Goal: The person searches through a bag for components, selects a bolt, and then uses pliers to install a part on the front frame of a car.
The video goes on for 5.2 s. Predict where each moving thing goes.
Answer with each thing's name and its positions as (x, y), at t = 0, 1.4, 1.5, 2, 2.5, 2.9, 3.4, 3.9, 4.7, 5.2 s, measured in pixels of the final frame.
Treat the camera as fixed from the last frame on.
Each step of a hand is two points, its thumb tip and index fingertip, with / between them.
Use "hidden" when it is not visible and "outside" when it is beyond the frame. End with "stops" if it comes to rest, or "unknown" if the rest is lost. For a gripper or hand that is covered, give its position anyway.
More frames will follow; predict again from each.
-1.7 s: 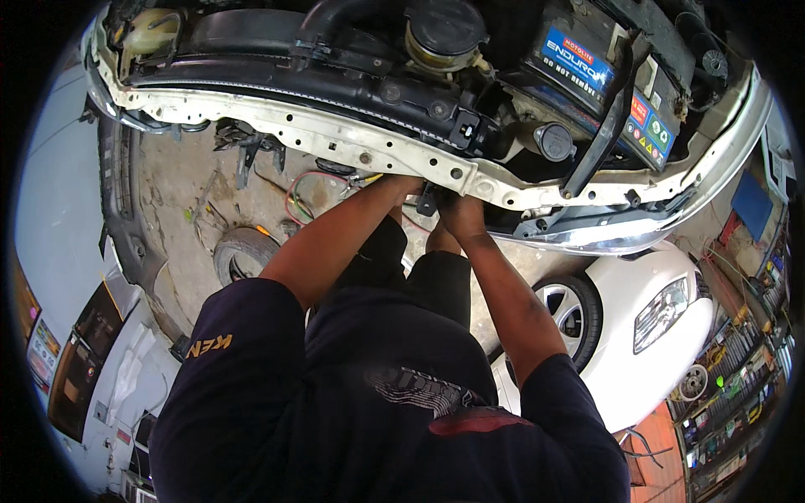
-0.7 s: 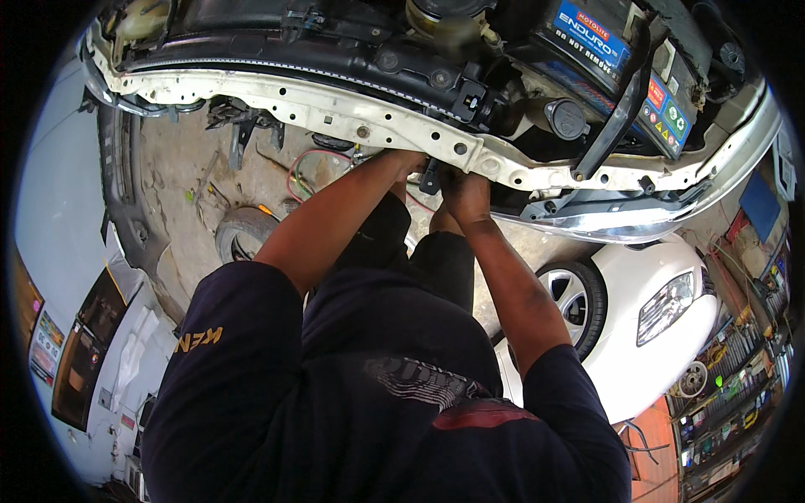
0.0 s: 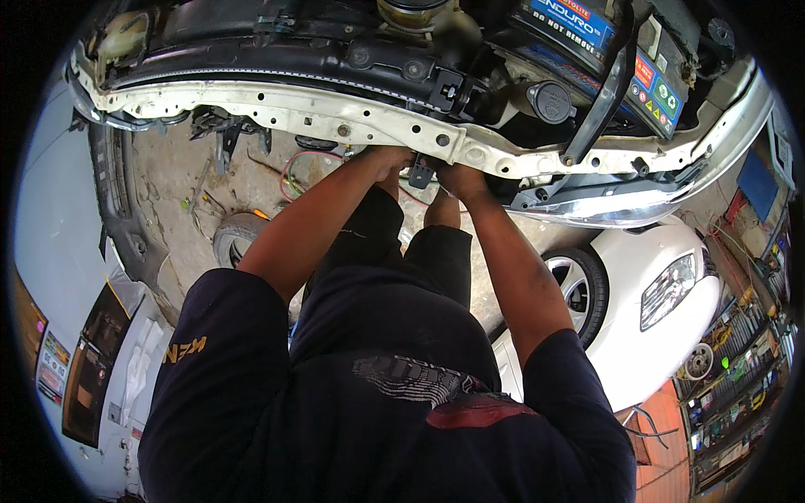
black plastic mounting bracket: (420, 172) (424, 174) (422, 174) (424, 172) (429, 175) (437, 181) (432, 185) (422, 183) stops
right hand: (427, 158)/(433, 140) (437, 156)/(438, 143) (436, 159)/(436, 145) (432, 165)/(437, 150) (441, 169)/(439, 149) (446, 176)/(442, 153) (442, 176)/(442, 148) (438, 166)/(445, 140) (441, 171)/(446, 155) (429, 157)/(433, 142)

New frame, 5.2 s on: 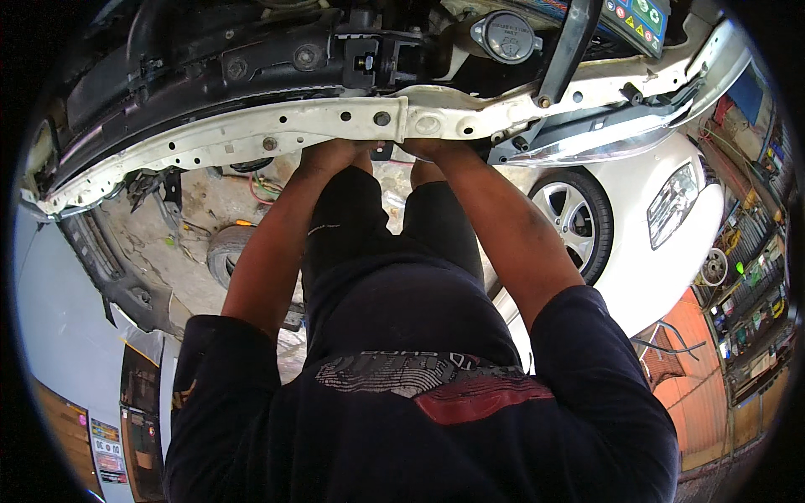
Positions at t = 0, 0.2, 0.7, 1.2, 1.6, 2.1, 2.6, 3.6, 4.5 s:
left hand: (370, 144)/(353, 120) (380, 145)/(360, 116) (371, 152)/(357, 133) (360, 166)/(363, 139) (364, 155)/(359, 135) (375, 132)/(366, 114) (382, 143)/(374, 131) (381, 149)/(383, 137) (383, 137)/(374, 128)
right hand: (384, 126)/(384, 108) (377, 125)/(378, 106) (375, 125)/(373, 104) (382, 181)/(382, 160) (389, 151)/(386, 134) (374, 112)/(377, 101) (384, 119)/(384, 104) (397, 122)/(397, 106) (393, 131)/(389, 110)

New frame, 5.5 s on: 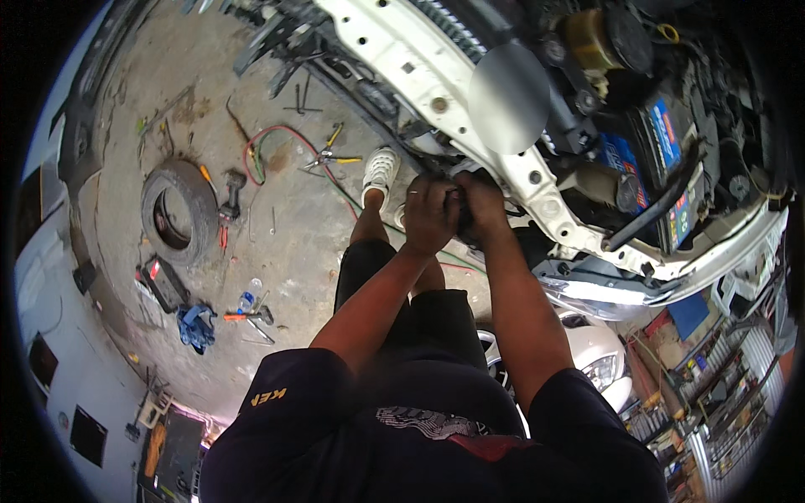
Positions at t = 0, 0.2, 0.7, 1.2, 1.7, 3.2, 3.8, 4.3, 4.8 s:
black plastic mounting bracket: (460, 210) (460, 205) (461, 198) (470, 199) stops
right hand: (454, 180)/(454, 182) (454, 177)/(457, 176) (460, 168)/(459, 177) (473, 173)/(467, 175) (468, 164)/(460, 177) (472, 175)/(464, 176) (471, 169)/(461, 169) stops

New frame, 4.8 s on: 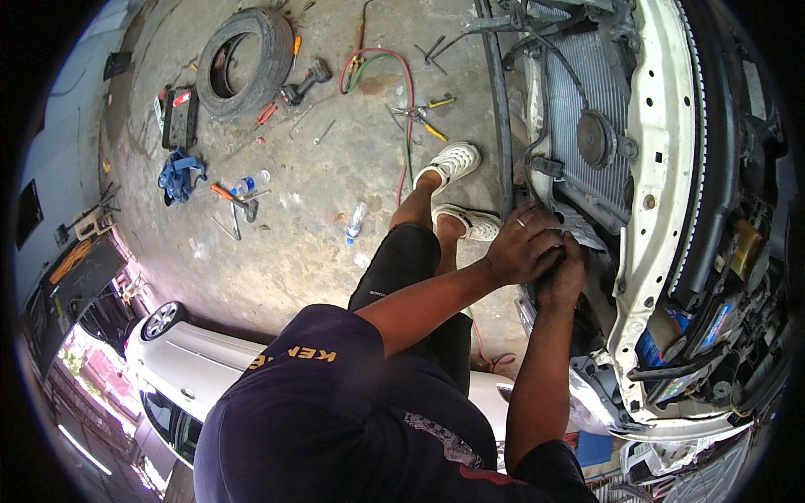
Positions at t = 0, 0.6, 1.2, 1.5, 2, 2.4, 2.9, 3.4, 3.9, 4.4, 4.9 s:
short T-handle socket wrench: (433, 50) (433, 50) (433, 50) (433, 50) (433, 50) (433, 50) (433, 50) (433, 50) (433, 51) (392, 96) (525, 400)
black plastic mounting bracket: (556, 258) (553, 256) (551, 255) (553, 255) (551, 246) (548, 239) (546, 231) (537, 272) (551, 309) (538, 287) (578, 294)
left hand: (554, 254)/(557, 242) (554, 252)/(552, 244) (554, 252)/(552, 243) (554, 253)/(551, 243) (539, 254)/(539, 244) (557, 245)/(545, 232) (539, 252)/(545, 237) (386, 113)/(390, 111) (432, 64)/(423, 63) (397, 113)/(390, 114) (474, 396)/(485, 373)
right hand: (570, 235)/(557, 227) (567, 233)/(553, 226) (567, 231)/(552, 223) (567, 236)/(555, 230) (563, 224)/(549, 220) (557, 222)/(548, 210) (552, 221)/(544, 211) (565, 272)/(572, 262) (563, 313)/(594, 299) (551, 290)/(563, 280) (498, 370)/(514, 335)

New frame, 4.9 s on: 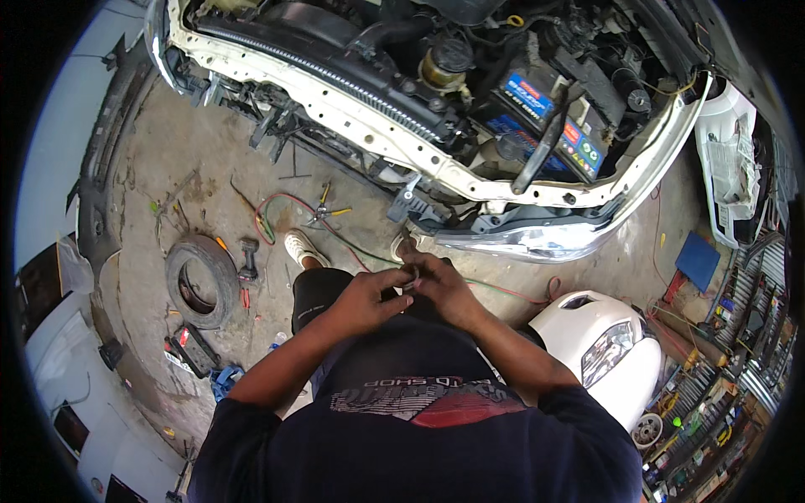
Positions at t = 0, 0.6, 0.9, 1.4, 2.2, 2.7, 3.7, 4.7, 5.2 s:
short T-handle socket wrench: (414, 273) (411, 240) (410, 226) (409, 208) (405, 203) (407, 202) (416, 261) (462, 314) (453, 311)
left hand: (408, 301)/(406, 286) (411, 174)/(421, 190) (411, 186)/(422, 190) (417, 191)/(422, 197) (422, 192)/(426, 204) (424, 194)/(427, 204) (403, 198)/(405, 209) (296, 244)/(275, 251) (286, 230)/(276, 230)
right hand: (414, 279)/(406, 257) (433, 231)/(431, 220) (425, 221)/(425, 213) (420, 214)/(421, 211) (422, 215)/(424, 212) (427, 221)/(426, 214) (419, 282)/(424, 277) (462, 319)/(466, 315) (457, 295)/(459, 293)

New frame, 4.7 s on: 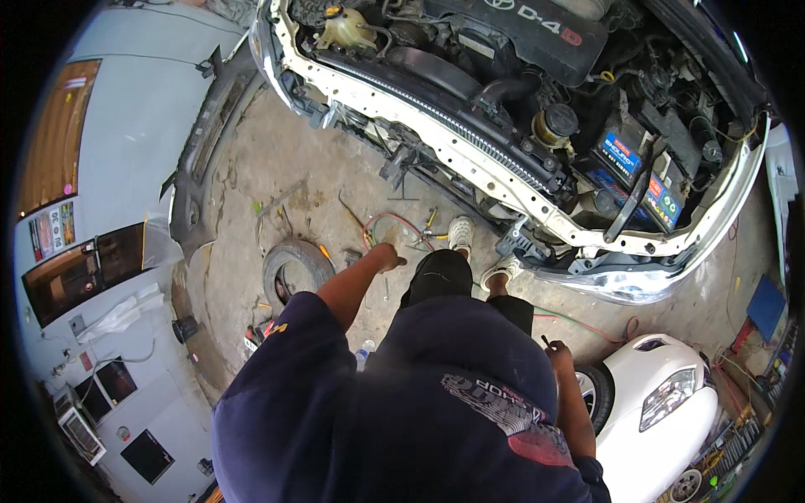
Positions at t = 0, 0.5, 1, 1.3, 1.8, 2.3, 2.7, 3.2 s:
short T-handle socket wrench: (547, 343) (539, 336) (528, 326) (519, 318) (371, 379) (380, 438) (392, 406) (325, 389)
left hand: (407, 264)/(386, 267) (402, 251)/(391, 250) (441, 272)/(440, 251) (505, 331)/(505, 320) (369, 394)/(368, 389) (389, 430)/(377, 431) (401, 403)/(396, 397) (332, 383)/(327, 379)
right hand: (546, 349)/(549, 345) (545, 326)/(546, 325) (551, 330)/(554, 322) (541, 323)/(535, 310) (606, 357)/(607, 353) (540, 325)/(540, 310) (493, 329)/(495, 311) (397, 276)/(406, 265)

